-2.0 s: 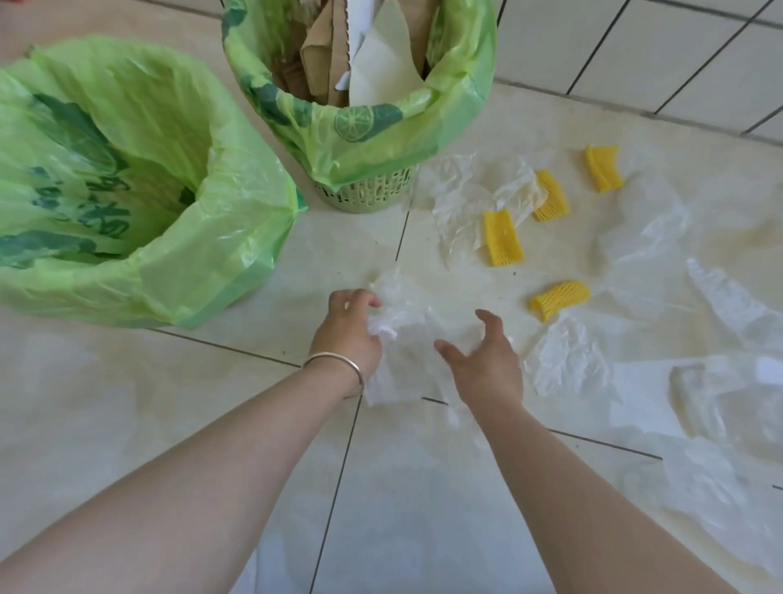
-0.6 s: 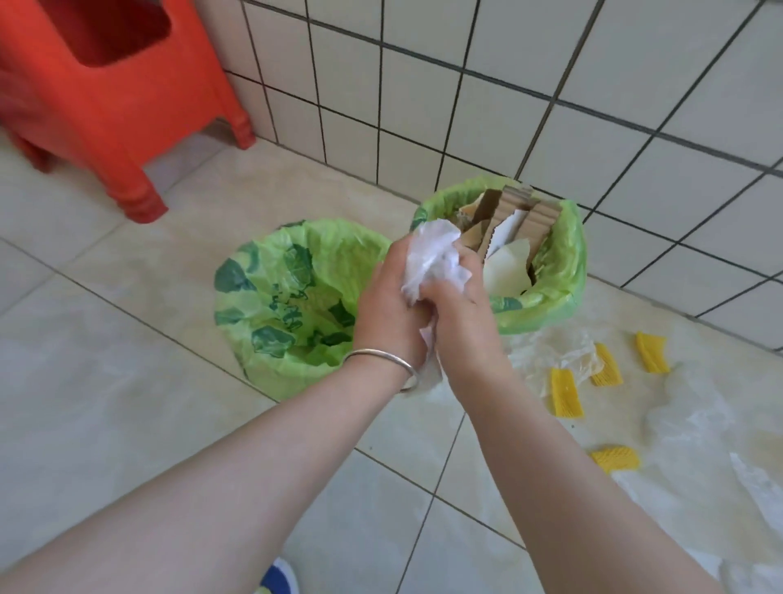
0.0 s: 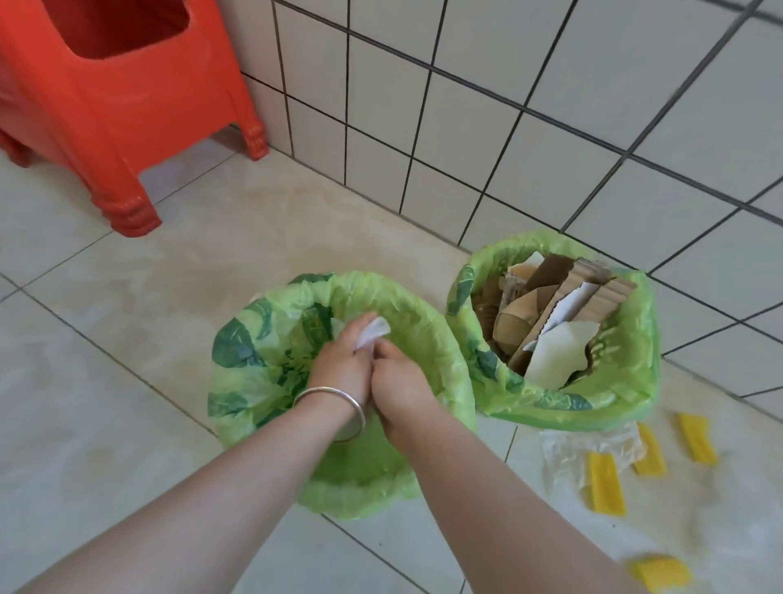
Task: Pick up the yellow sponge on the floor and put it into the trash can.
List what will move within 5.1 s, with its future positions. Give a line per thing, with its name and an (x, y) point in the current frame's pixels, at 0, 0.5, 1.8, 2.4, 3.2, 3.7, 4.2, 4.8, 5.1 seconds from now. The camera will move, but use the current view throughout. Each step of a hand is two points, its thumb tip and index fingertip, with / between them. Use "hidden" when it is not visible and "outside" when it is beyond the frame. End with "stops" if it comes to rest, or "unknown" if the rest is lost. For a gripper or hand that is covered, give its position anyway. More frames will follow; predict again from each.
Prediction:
translucent plastic bag: (740, 514) (740, 514) (740, 514) (740, 514) (740, 514) (740, 514) (740, 514) (767, 569) outside
left hand: (371, 340)/(380, 311) (353, 378)/(348, 372) outside outside outside outside outside (770, 578)/(757, 556) outside
right hand: (368, 364)/(344, 348) (382, 374)/(377, 387) outside outside outside outside outside outside outside

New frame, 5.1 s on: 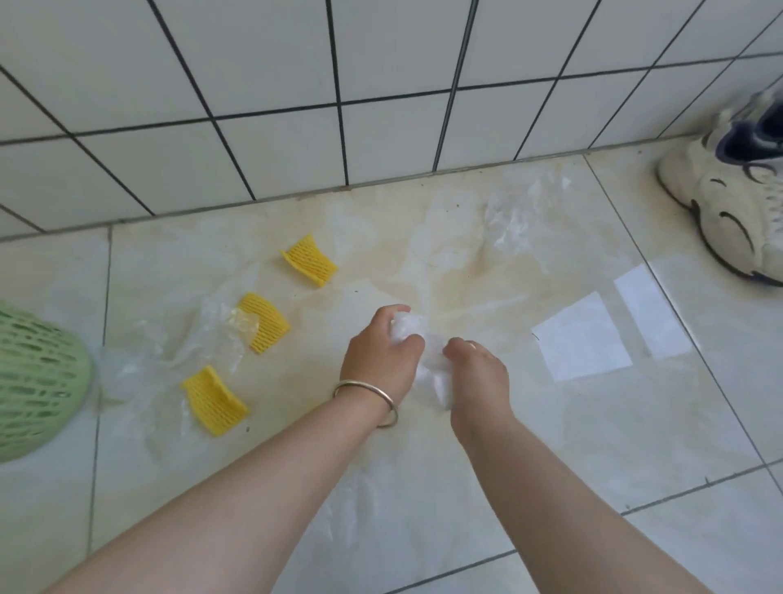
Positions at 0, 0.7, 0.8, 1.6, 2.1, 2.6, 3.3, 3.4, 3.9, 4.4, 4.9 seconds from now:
bunch of translucent plastic wrap: (426, 355) outside outside hidden outside outside outside outside hidden hidden hidden
small clear plastic wrapper: (349, 508) (349, 508) (349, 508) (349, 508) (349, 508) (349, 508) (349, 508) (349, 508) (349, 508) (314, 472) (244, 344)
yellow foam net sponge: (299, 437) (299, 437) (299, 437) (299, 437) (299, 437) (299, 437) (299, 437) (299, 437) (299, 437) (302, 429) (220, 380)
left hand: (419, 336)/(418, 308) (211, 470)/(238, 460) (128, 490)/(138, 486) unknown
right hand: (444, 357)/(449, 356) (256, 440)/(242, 489) (108, 500)/(87, 582) unknown

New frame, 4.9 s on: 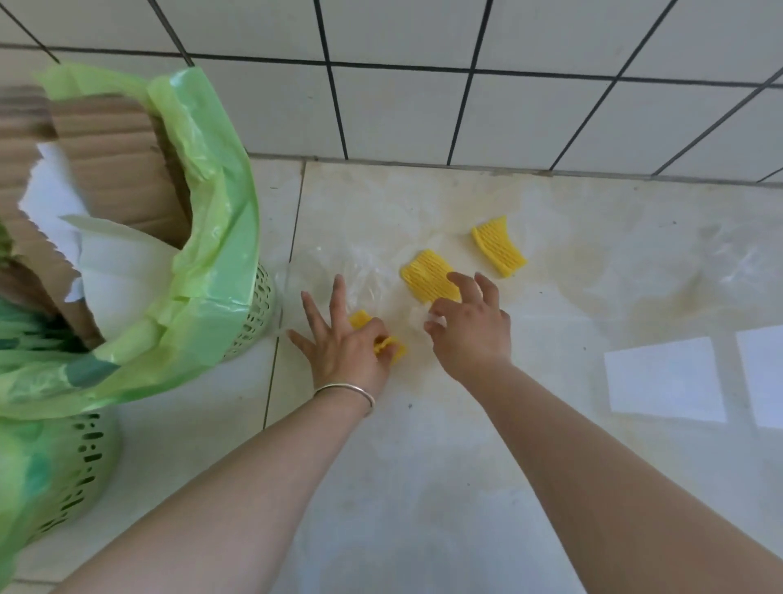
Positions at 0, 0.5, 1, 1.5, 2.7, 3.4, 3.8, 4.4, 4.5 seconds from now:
small clear plastic wrapper: (437, 323) (421, 305) (534, 381) (565, 439) hidden hidden hidden hidden hidden
clear plastic sheet: (355, 279) (351, 310) (432, 343) (515, 334) (577, 315) (601, 321) (548, 352) (587, 158) (565, 114)
clear plastic scrap: (738, 255) (738, 255) (738, 255) (738, 255) (738, 255) (705, 275) (649, 283) (722, 231) outside
yellow foam net sponge: (389, 347) (391, 344) (439, 362) (503, 358) (658, 220) (680, 229) (630, 251) hidden hidden
yellow foam net sponge: (363, 322) (398, 363) (445, 419) (503, 401) (621, 277) (626, 287) (572, 316) (595, 318) (619, 377)
yellow foam net sponge: (429, 277) (422, 292) (524, 357) (545, 346) hidden hidden hidden hidden hidden
yellow foam net sponge: (498, 246) (498, 246) (498, 246) (498, 246) (652, 278) (656, 286) (648, 304) outside outside
left hand: (393, 343)/(387, 343) (393, 347)/(382, 339) (442, 364)/(436, 328) (511, 361)/(516, 364) (649, 237)/(623, 243) (659, 252)/(630, 254) (593, 276)/(572, 278) (660, 186)/(589, 227) outside/(633, 223)
right hand: (431, 316)/(429, 313) (433, 314)/(434, 280) (511, 377)/(503, 377) (528, 351)/(512, 357) (663, 285)/(664, 277) (674, 304)/(673, 271) (655, 315)/(648, 313) outside unknown

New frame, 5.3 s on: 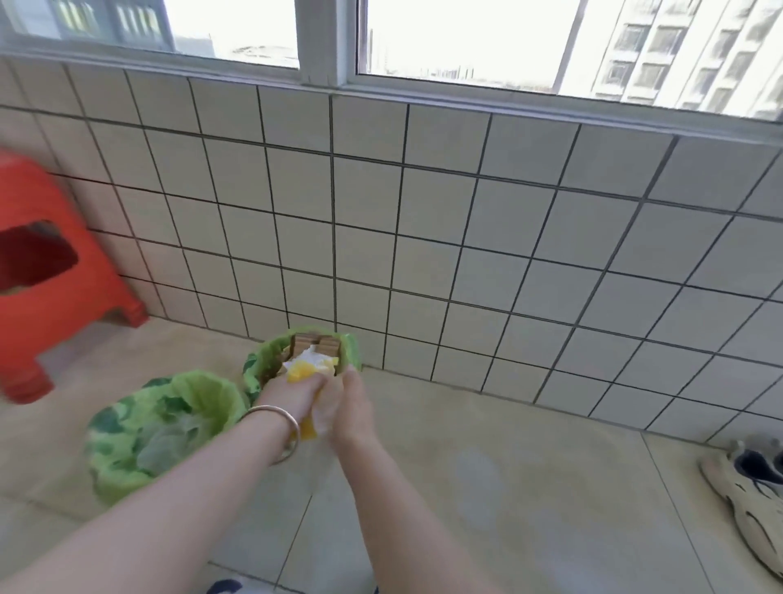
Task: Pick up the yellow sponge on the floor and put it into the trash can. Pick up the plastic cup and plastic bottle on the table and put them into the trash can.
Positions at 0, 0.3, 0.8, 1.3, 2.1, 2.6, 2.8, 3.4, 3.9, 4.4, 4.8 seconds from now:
clear plastic sheet: (308, 358) (269, 375) (189, 386) (159, 403) hidden hidden hidden hidden hidden hidden hidden
clear plastic scrap: (324, 410) (276, 412) hidden hidden hidden hidden hidden hidden hidden hidden hidden
yellow foam net sponge: (302, 370) (264, 389) (183, 397) (181, 396) (196, 434) (204, 456) (204, 456) (204, 456) hidden hidden hidden
yellow foam net sponge: (308, 424) (260, 431) (176, 441) hidden hidden hidden hidden hidden hidden hidden hidden
left hand: (324, 371)/(322, 386) (252, 363)/(269, 393) (173, 392)/(183, 402) (178, 396)/(179, 409) (205, 455)/(199, 454) (186, 434)/(190, 409) (164, 400)/(164, 372) outside unknown
right hand: (340, 368)/(319, 378) (301, 387)/(280, 395) (198, 398)/(204, 386) (187, 400)/(174, 418) (190, 497)/(200, 451) (191, 424)/(187, 420) (180, 379)/(179, 377) outside outside unknown

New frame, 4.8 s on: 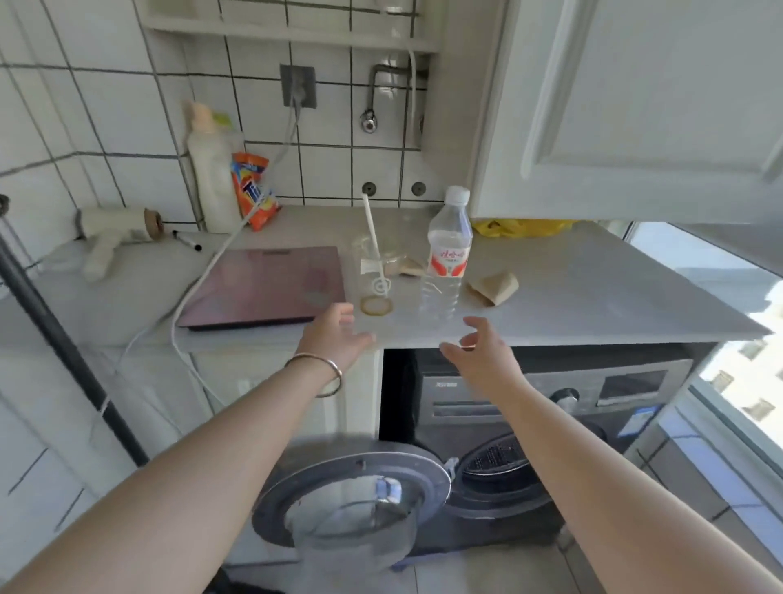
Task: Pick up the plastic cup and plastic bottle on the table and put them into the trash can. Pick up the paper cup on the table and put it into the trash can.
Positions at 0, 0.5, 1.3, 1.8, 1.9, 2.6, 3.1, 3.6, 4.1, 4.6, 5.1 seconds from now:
clear plastic cup with straw: (376, 277) (383, 268) (621, 413) hidden hidden hidden hidden outside hidden hidden hidden
plastic bottle with red label: (447, 257) (448, 255) (722, 480) hidden hidden hidden hidden outside hidden hidden hidden
left hand: (373, 335)/(352, 305) (401, 282)/(371, 246) (642, 461)/(649, 401) unknown
right hand: (439, 340)/(463, 315) (419, 281)/(450, 265) (638, 462)/(718, 471) unknown

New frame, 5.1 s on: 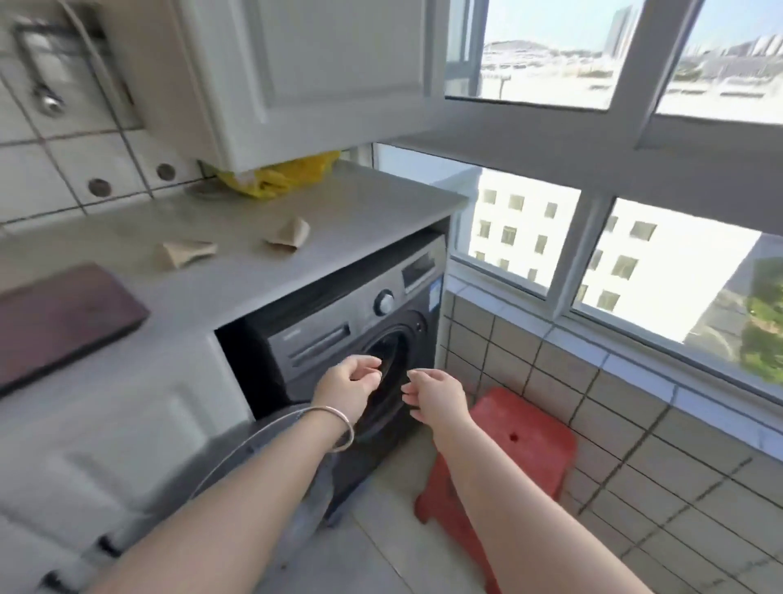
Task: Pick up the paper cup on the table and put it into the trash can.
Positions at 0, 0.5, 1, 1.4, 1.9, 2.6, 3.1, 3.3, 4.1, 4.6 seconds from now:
crushed brown paper cup: (188, 252) (188, 252) (196, 248) (203, 254) (267, 235) (523, 304) outside outside outside outside
crushed brown paper cup: (289, 234) (289, 234) (277, 234) (276, 241) (305, 230) (557, 325) outside outside outside outside
left hand: (379, 375)/(387, 364) (235, 267)/(245, 261) (202, 250)/(186, 232) (212, 258)/(184, 239) (268, 246)/(252, 218) (531, 324)/(521, 289) outside outside outside outside
right hand: (413, 373)/(407, 374) (293, 249)/(288, 251) (265, 235)/(276, 214) (265, 243)/(277, 221) (292, 219)/(316, 213) (548, 307)/(578, 320) outside outside outside outside

